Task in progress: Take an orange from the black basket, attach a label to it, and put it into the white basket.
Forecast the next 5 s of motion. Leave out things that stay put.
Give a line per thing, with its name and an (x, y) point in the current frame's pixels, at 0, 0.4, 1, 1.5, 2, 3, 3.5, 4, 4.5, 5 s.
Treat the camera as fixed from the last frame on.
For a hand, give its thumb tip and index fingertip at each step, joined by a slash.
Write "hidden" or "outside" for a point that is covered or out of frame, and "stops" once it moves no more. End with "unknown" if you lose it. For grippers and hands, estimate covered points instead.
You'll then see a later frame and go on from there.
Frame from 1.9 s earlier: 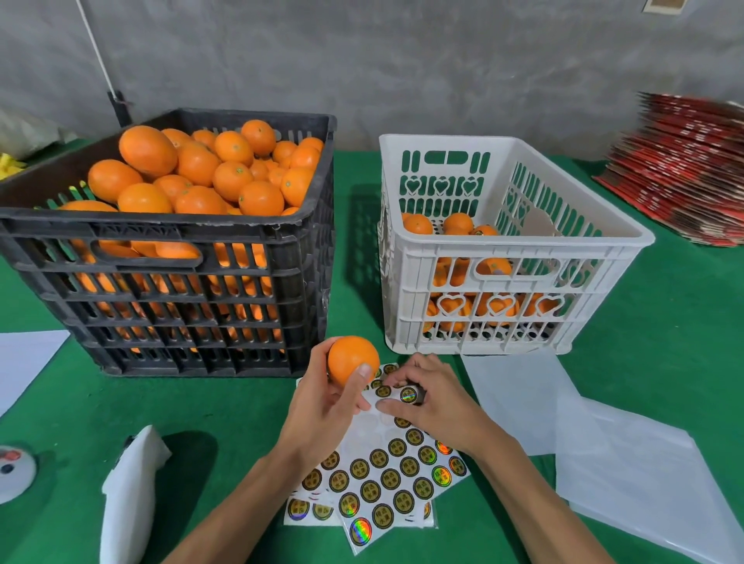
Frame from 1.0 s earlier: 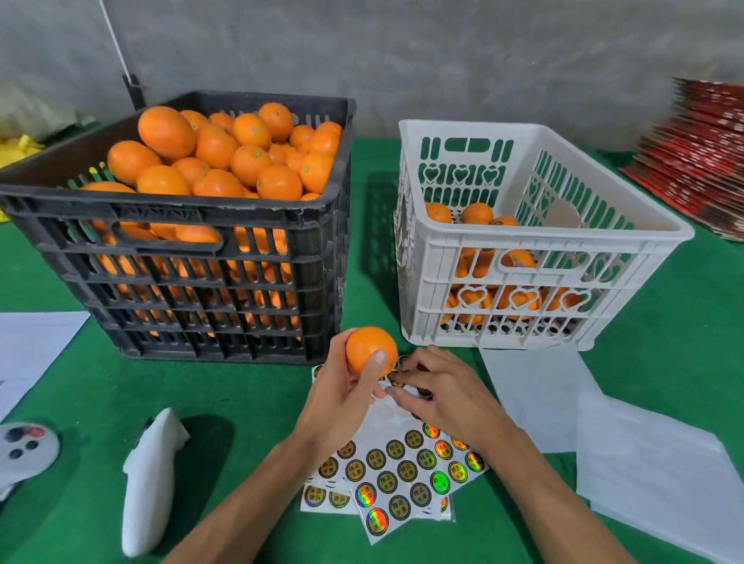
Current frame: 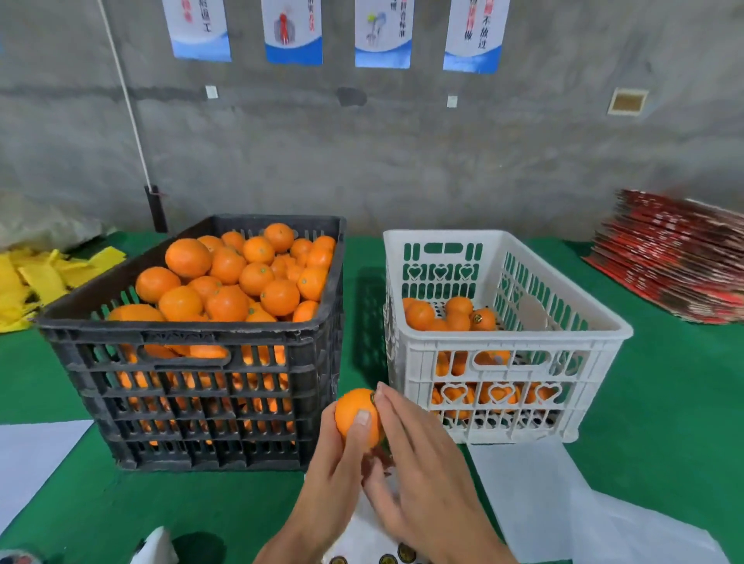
orange: (358, 416) (460, 296) hidden hidden hidden hidden hidden hidden hidden hidden
orange: (136, 316) (136, 316) (147, 283) (157, 250) (373, 394) (367, 460) (368, 461) (396, 394) hidden hidden
orange: (180, 303) (180, 303) (180, 303) (180, 303) (180, 303) (180, 303) (180, 303) (180, 303) (180, 303) (251, 328)
sheet of round labels: (370, 541) (370, 541) (370, 541) (370, 541) (370, 541) outside outside (380, 524) stops
left hand: (368, 412)/(372, 396) (427, 284)/(426, 269) (186, 308)/(144, 288) (192, 261)/(182, 228) (401, 419)/(370, 349) (388, 457)/(363, 432) (389, 461)/(367, 434) (389, 380)/(394, 364) (315, 269)/(319, 263) (211, 307)/(211, 284)
right hand: (369, 459)/(378, 395) (452, 313)/(477, 282) (243, 286)/(250, 260) (256, 282)/(258, 253) (389, 384)/(384, 355) (399, 486)/(402, 466) (413, 453)/(407, 458) (379, 438)/(406, 363) (356, 299)/(374, 274) (236, 297)/(248, 271)

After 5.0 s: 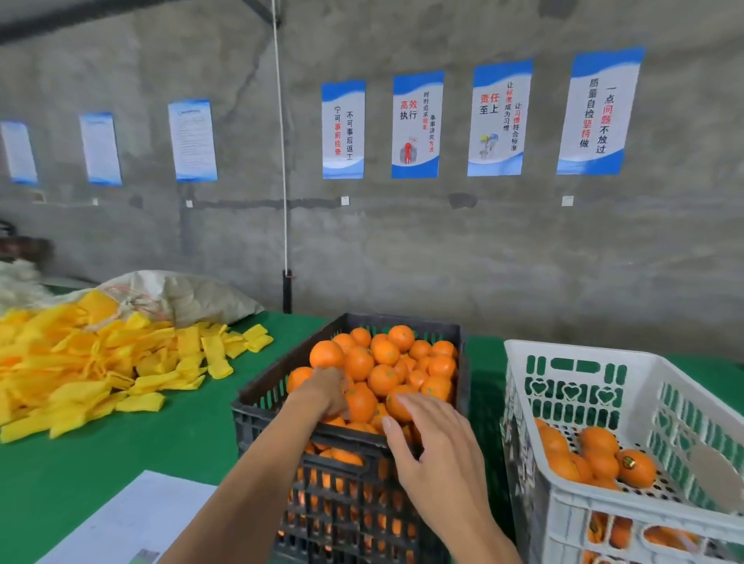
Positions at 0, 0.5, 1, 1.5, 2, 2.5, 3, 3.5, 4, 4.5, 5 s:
orange: (393, 443) (494, 516) outside outside outside (588, 484) hidden hidden hidden hidden hidden
orange: (327, 356) (327, 356) (327, 356) (327, 356) (327, 356) (327, 356) (327, 356) (381, 393) (463, 450) outside outside
left hand: (346, 409)/(347, 386) (527, 545)/(510, 469) outside outside outside (572, 450)/(588, 449) (391, 406)/(381, 390) (332, 399)/(323, 373) (485, 478)/(476, 415) outside outside
right hand: (386, 419)/(393, 391) (507, 538)/(515, 482) outside outside outside (564, 503)/(596, 459) (432, 420)/(445, 382) (373, 404)/(382, 368) (485, 464)/(486, 423) outside outside

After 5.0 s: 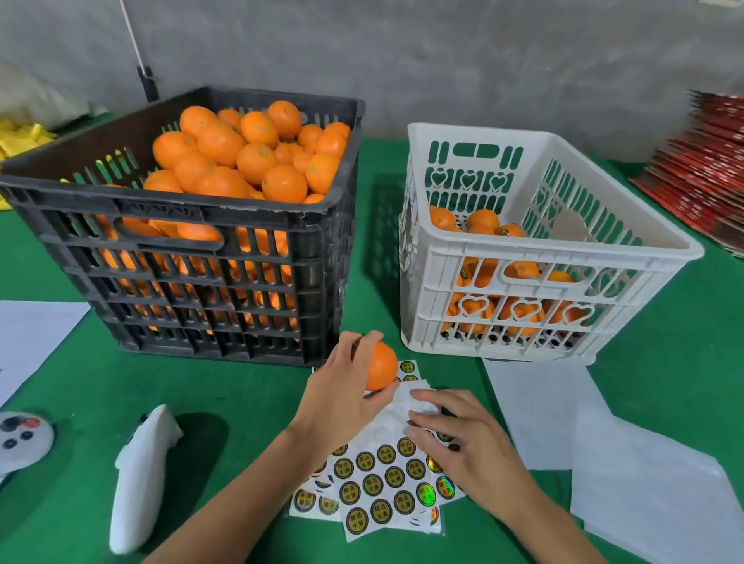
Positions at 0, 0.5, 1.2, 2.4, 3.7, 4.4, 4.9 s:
orange: (375, 365) (376, 365) (478, 184) hidden hidden hidden hidden
orange: (222, 185) (222, 185) (222, 185) (245, 134) (388, 358) stops
left hand: (397, 382)/(376, 333) (400, 381)/(379, 332) (467, 194)/(482, 126) (260, 161)/(255, 112) (405, 373)/(388, 328) (408, 380)/(396, 335) (407, 380)/(394, 333)
right hand: (410, 434)/(407, 412) (425, 358)/(418, 357) (481, 175)/(515, 153) (269, 134)/(273, 108) (419, 429)/(419, 401) (434, 409)/(427, 409) (431, 441)/(435, 410)

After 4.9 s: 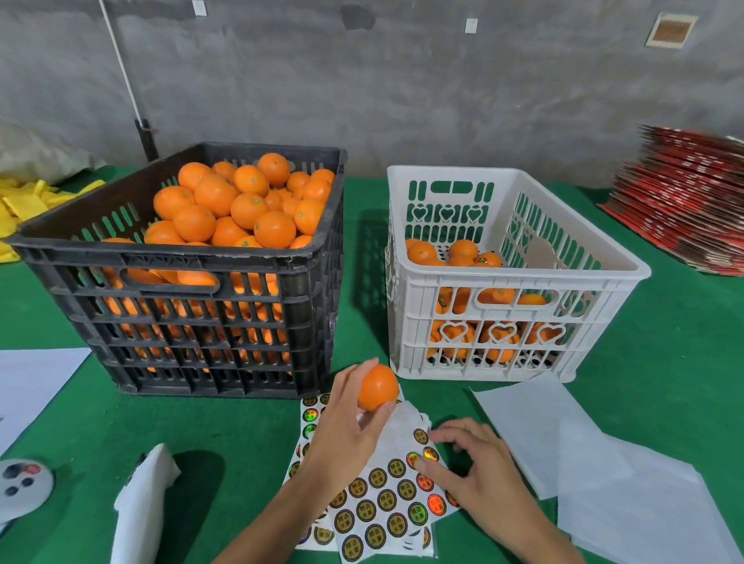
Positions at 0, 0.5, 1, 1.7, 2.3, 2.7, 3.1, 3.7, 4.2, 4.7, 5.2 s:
orange: (375, 387) (375, 386) (377, 373) (500, 200) hidden hidden hidden hidden hidden hidden hidden
orange: hidden hidden hidden hidden hidden hidden (298, 198) (372, 386) (372, 385) (372, 385) (425, 242)
sheet of round labels: (384, 483) (381, 484) (385, 477) (385, 477) (385, 477) (385, 477) (385, 477) (385, 477) (381, 476) (371, 463) (371, 463)
round holographic label: hidden hidden hidden hidden hidden hidden hidden hidden (401, 450) (408, 415) (444, 247)
left hand: (394, 405)/(380, 361) (395, 406)/(380, 360) (396, 390)/(378, 344) (471, 247)/(476, 190) (202, 230)/(191, 232) (179, 258)/(180, 229) (322, 229)/(291, 158) (389, 403)/(369, 359) (389, 405)/(367, 361) (390, 402)/(371, 358) (433, 275)/(421, 207)
right hand: (419, 464)/(424, 434) (410, 439)/(413, 433) (426, 363)/(420, 364) (467, 222)/(482, 238) (242, 191)/(257, 166) (235, 192)/(251, 171) (314, 212)/(326, 165) (392, 464)/(392, 412) (395, 465)/(389, 431) (407, 419)/(400, 410) (447, 243)/(448, 211)

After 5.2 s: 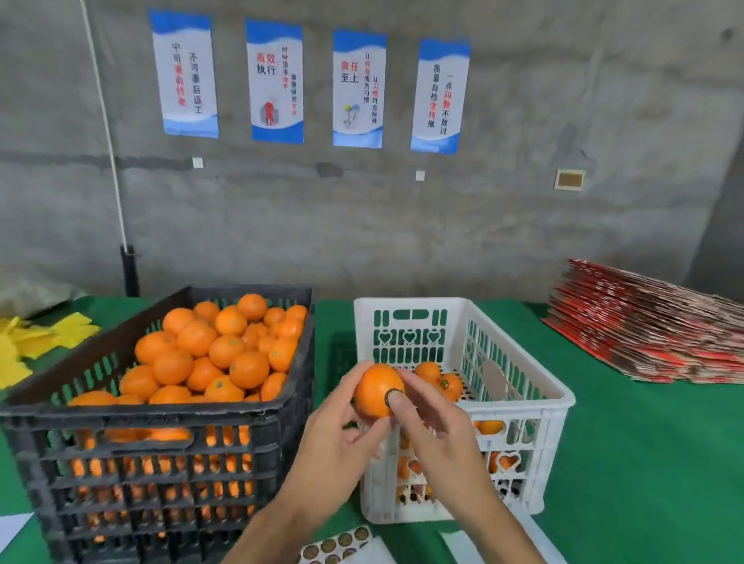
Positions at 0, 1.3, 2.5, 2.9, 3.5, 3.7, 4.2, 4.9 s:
sheet of round labels: (370, 554) (370, 554) (370, 554) (370, 554) outside outside outside outside
left hand: (389, 417)/(375, 360) (213, 401)/(197, 401) (338, 532)/(335, 509) (338, 525)/(334, 501) (336, 532)/(334, 503) stops
right hand: (395, 396)/(396, 364) (252, 346)/(249, 332) outside outside outside outside outside outside

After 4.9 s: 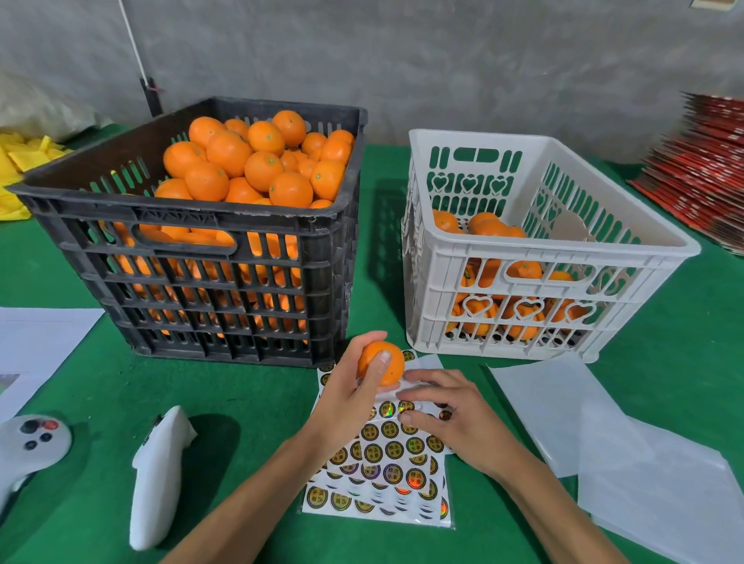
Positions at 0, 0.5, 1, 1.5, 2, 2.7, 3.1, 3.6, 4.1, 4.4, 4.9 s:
orange: (381, 363) (381, 364) (376, 360) (381, 347) (500, 179) hidden hidden hidden hidden hidden hidden
orange: hidden hidden hidden hidden hidden hidden hidden (301, 116) (387, 336) (363, 361) (369, 364)
sheet of round labels: (389, 430) (389, 426) (389, 428) (393, 370) (393, 370) (393, 370) (393, 370) (393, 370) (393, 370) (393, 370) (394, 424)
round holographic label: hidden hidden (389, 414) (399, 347) (522, 183) hidden hidden hidden hidden hidden hidden
left hand: (386, 352)/(387, 333) (383, 353)/(386, 335) (377, 346)/(383, 332) (379, 330)/(391, 320) (527, 162)/(520, 150) (418, 157)/(415, 154) (251, 233)/(224, 237) (328, 147)/(320, 82) (392, 359)/(404, 316) (374, 381)/(379, 341) (375, 385)/(385, 346)
right hand: (402, 417)/(397, 394) (400, 409)/(403, 400) (387, 419)/(379, 405) (396, 349)/(400, 327) (545, 183)/(534, 149) (426, 116)/(417, 83) (268, 152)/(268, 132) (320, 120)/(323, 80) (396, 356)/(403, 314) (374, 436)/(380, 382) (405, 410)/(401, 387)

